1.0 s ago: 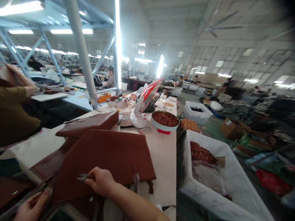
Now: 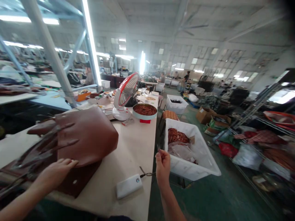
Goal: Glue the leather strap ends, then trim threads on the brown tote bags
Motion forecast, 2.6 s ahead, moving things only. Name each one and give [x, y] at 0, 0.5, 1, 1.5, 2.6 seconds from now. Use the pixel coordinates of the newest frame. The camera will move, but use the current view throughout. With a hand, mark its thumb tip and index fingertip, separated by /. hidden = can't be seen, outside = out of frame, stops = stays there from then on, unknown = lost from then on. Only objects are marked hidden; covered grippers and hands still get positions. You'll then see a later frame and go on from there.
small metal thread snips: [159, 149] [94, 163] [79, 165] [81, 167] [86, 143]
brown leather tote bag: [83, 138] [89, 142] [90, 140] [90, 139] [86, 141]
left hand: [63, 170]/[77, 166] [76, 179]/[79, 170] [72, 163]/[73, 165] [72, 168]/[72, 172] [54, 128]/[53, 126]
right hand: [159, 155]/[160, 153] [97, 166]/[98, 163] [83, 168]/[85, 165] [84, 169]/[85, 166] [89, 144]/[88, 142]

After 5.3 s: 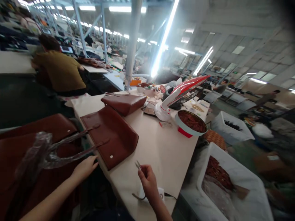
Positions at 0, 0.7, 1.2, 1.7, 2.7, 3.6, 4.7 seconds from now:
small metal thread snips: [138, 166] [113, 154] [122, 153] [135, 153] [100, 152] [106, 147] [168, 176]
brown leather tote bag: [111, 135] [111, 127] [116, 133] [122, 141] [123, 141] [123, 140] [108, 133]
left hand: [100, 160]/[99, 157] [105, 151]/[105, 154] unknown
right hand: [140, 171]/[141, 169] [114, 159]/[115, 158] unknown

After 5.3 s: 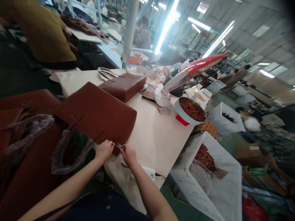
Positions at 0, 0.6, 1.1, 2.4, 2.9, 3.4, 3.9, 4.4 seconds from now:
left hand: [115, 145]/[112, 146] [111, 148]/[110, 148] [112, 145]/[111, 148] [107, 150]/[107, 153] [95, 167]/[95, 165] [94, 168]/[95, 166] [110, 147]/[112, 145] [113, 145]/[111, 145]

